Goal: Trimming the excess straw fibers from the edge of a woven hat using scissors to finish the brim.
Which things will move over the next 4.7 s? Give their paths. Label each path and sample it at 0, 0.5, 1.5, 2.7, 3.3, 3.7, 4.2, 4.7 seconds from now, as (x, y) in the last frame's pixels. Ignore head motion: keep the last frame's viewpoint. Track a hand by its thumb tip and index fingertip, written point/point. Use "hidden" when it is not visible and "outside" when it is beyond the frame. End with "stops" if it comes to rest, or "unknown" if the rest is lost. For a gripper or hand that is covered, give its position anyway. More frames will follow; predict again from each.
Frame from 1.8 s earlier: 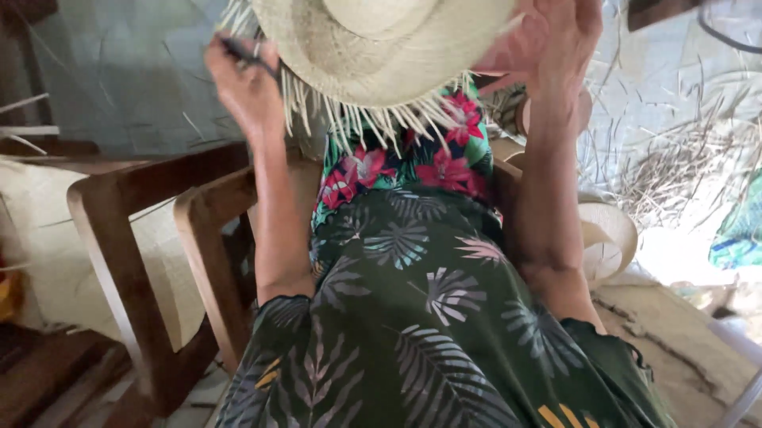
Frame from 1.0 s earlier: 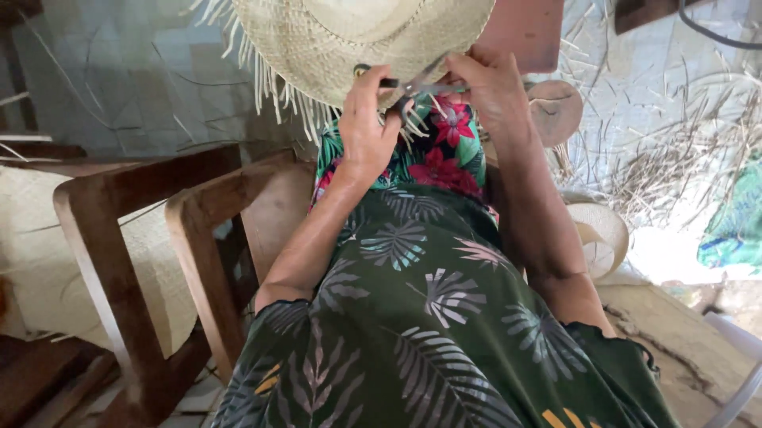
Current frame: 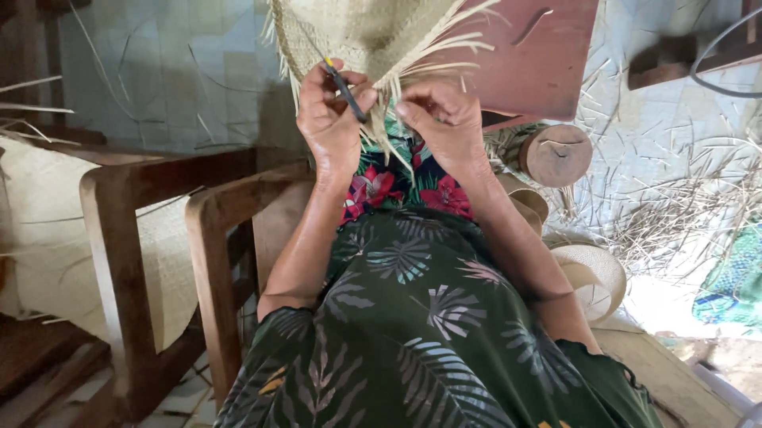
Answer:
woven straw hat with fringed brim: (363, 38) (339, 20) (380, 48) (388, 55) (385, 63) (383, 72) (394, 62) (441, 47)
black and yellow scissors: (331, 67) (294, 50) (376, 77) (272, 66) (291, 73) (266, 81) (300, 64) (387, 63)
left hand: (371, 92)/(338, 65) (348, 72)/(302, 49) (408, 101)/(373, 63) (301, 83)/(263, 66) (326, 86)/(295, 68) (306, 92)/(258, 76) (342, 84)/(308, 61) (393, 71)/(398, 67)
right hand: (398, 105)/(401, 107) (503, 56)/(500, 46) (426, 107)/(431, 107) (427, 119)/(414, 105) (451, 124)/(452, 125) (445, 119)/(442, 121) (457, 85)/(454, 86) (493, 34)/(483, 56)

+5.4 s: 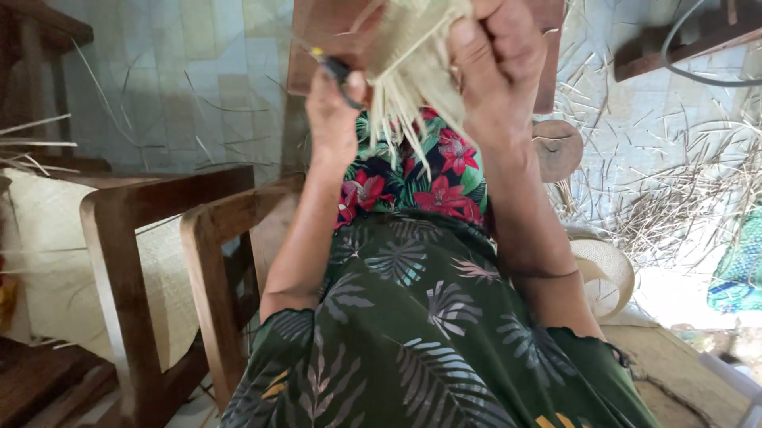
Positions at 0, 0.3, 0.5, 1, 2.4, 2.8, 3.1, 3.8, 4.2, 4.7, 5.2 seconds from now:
woven straw hat with fringed brim: (417, 38) (403, 27) (407, 25) outside (417, 21) (409, 8) (415, 13) outside outside outside outside
black and yellow scissors: (321, 57) (285, 52) (283, 53) (376, 67) (329, 48) (335, 26) (328, 24) (344, 139) (335, 140) (345, 140) (339, 122)
left hand: (366, 81)/(350, 62) (327, 70)/(307, 53) (321, 76)/(299, 55) (390, 77)/(380, 43) (381, 58)/(343, 20) (383, 50)/(353, 22) (392, 60)/(360, 13) (345, 193)/(349, 184) (333, 184)/(353, 161) (337, 192)/(357, 165) (321, 173)/(346, 152)
right hand: (461, 20)/(452, 38) (463, 47)/(463, 65) (442, 62)/(441, 82) (447, 36)/(444, 48) (423, 94)/(410, 89) (385, 81)/(394, 84) (390, 82)/(390, 90) (394, 77)/(403, 95) (404, 74)/(409, 86) (408, 76)/(395, 77) (400, 70)/(395, 83)

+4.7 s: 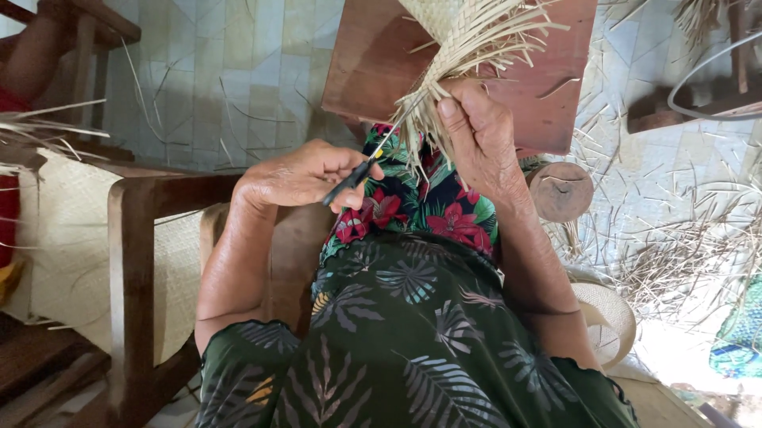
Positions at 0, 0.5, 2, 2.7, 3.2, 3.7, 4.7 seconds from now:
woven straw hat with fringed brim: (464, 36) (456, 31) (458, 26) (456, 32) (406, 36) (395, 39) (410, 26)
black and yellow scissors: (376, 155) (373, 137) (367, 94) (353, 48) (355, 63) (358, 65) (351, 67)
left hand: (364, 201)/(382, 179) (351, 182)/(374, 166) (358, 140)/(370, 129) (383, 87)/(368, 55) (393, 114)/(382, 80) (397, 114)/(383, 75) (400, 97)/(376, 68)
right hand: (444, 102)/(432, 102) (439, 96)/(431, 108) (441, 84)/(458, 111) (441, 87)/(452, 113) (447, 68)/(438, 88) (410, 111)/(420, 117) (417, 104)/(417, 116)

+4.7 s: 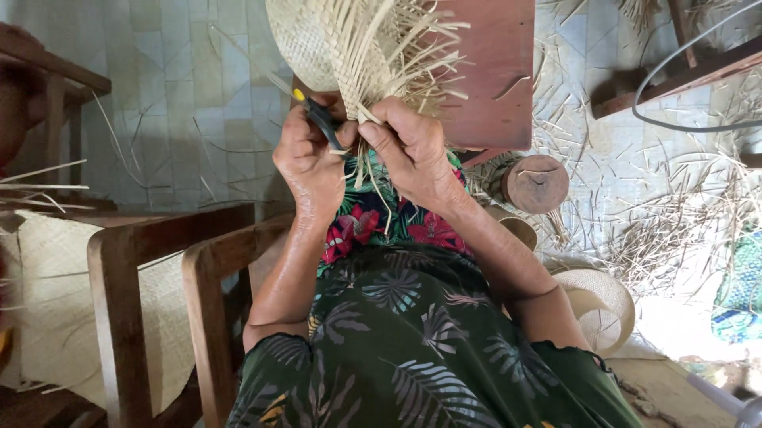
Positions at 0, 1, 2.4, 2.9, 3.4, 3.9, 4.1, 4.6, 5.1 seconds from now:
woven straw hat with fringed brim: (348, 53) (391, 53) (354, 66) (352, 63) (348, 64) (347, 65) (347, 66) (351, 66) (357, 64)
black and yellow scissors: (300, 97) (324, 129) (342, 184) (341, 189) (339, 174) (344, 156) (344, 157) (346, 158) (342, 190)
left hand: (352, 119)/(324, 95) (354, 180)/(349, 149) (340, 228)/(353, 213) (339, 239)/(352, 216) (324, 223)/(348, 212) (323, 204)/(353, 194) (323, 202)/(354, 192) (332, 205)/(354, 195) (322, 235)/(357, 222)
right hand: (364, 124)/(366, 134) (388, 106)/(391, 122) (385, 114)/(383, 118) (387, 113)/(386, 120) (384, 117)/(384, 125) (381, 122)/(383, 128) (381, 122)/(384, 129) (384, 116)/(388, 125) (390, 113)/(395, 120)

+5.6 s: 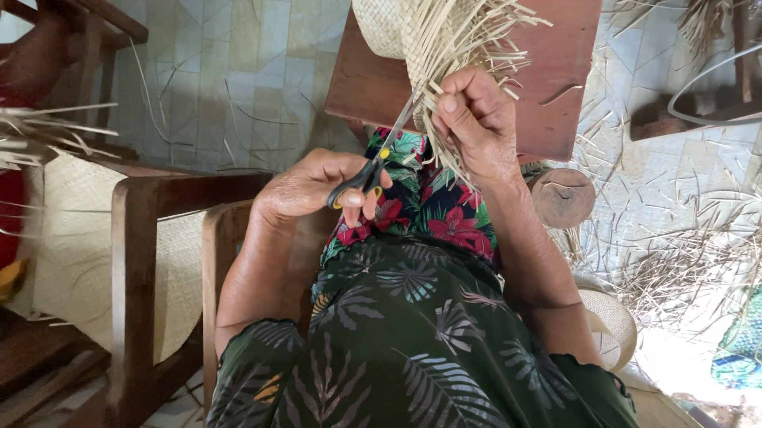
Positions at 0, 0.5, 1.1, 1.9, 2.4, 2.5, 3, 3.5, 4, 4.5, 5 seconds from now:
black and yellow scissors: (383, 155) (394, 134) (388, 147) (393, 153) (398, 137) (399, 136) (353, 70) (366, 69) (375, 77) (387, 71) (398, 64)
left hand: (364, 199)/(388, 187) (371, 177)/(393, 171) (366, 194)/(392, 187) (372, 196)/(396, 187) (377, 178)/(396, 171) (378, 178)/(398, 171) (390, 122)/(373, 110) (410, 100)/(383, 70) (407, 112)/(383, 76) (412, 108)/(394, 67) (413, 102)/(405, 57)
right hand: (446, 96)/(448, 103) (443, 98)/(446, 105) (446, 91)/(447, 102) (449, 90)/(448, 100) (449, 90)/(448, 103) (450, 89)/(450, 102) (446, 91)/(445, 102) (440, 102)/(436, 111) (475, 101)/(466, 106) (506, 94)/(502, 74) (448, 117)/(468, 79)

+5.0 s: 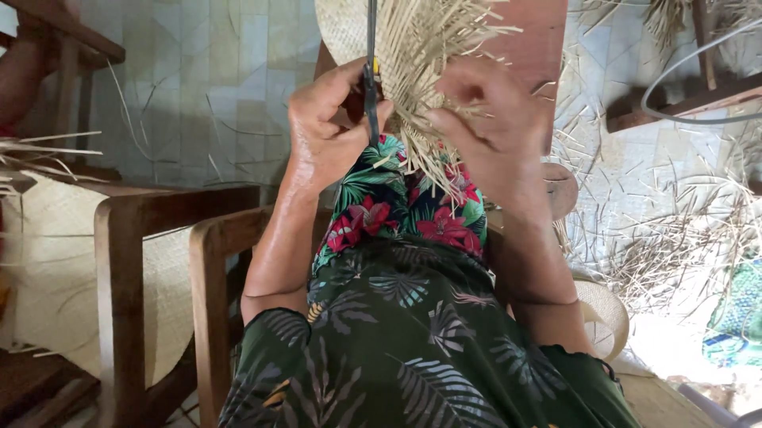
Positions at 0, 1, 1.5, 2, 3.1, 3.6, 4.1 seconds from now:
woven straw hat with fringed brim: (402, 50) (410, 59) (415, 60) (416, 50) (431, 37) (432, 48) (418, 50)
black and yellow scissors: (373, 68) (379, 48) (387, 55) (383, 70) (399, 71) (379, 56) (333, 61)
left hand: (390, 103)/(378, 60) (397, 102)/(384, 54) (402, 97)/(393, 55) (408, 111)/(397, 69) (410, 100)/(410, 66) (407, 97)/(397, 60) (372, 117)/(357, 91)
right hand: (424, 116)/(440, 78) (435, 110)/(434, 113) (429, 128)/(431, 137) (405, 128)/(422, 150) (410, 117)/(428, 132) (409, 119)/(410, 140) (401, 113)/(415, 137)

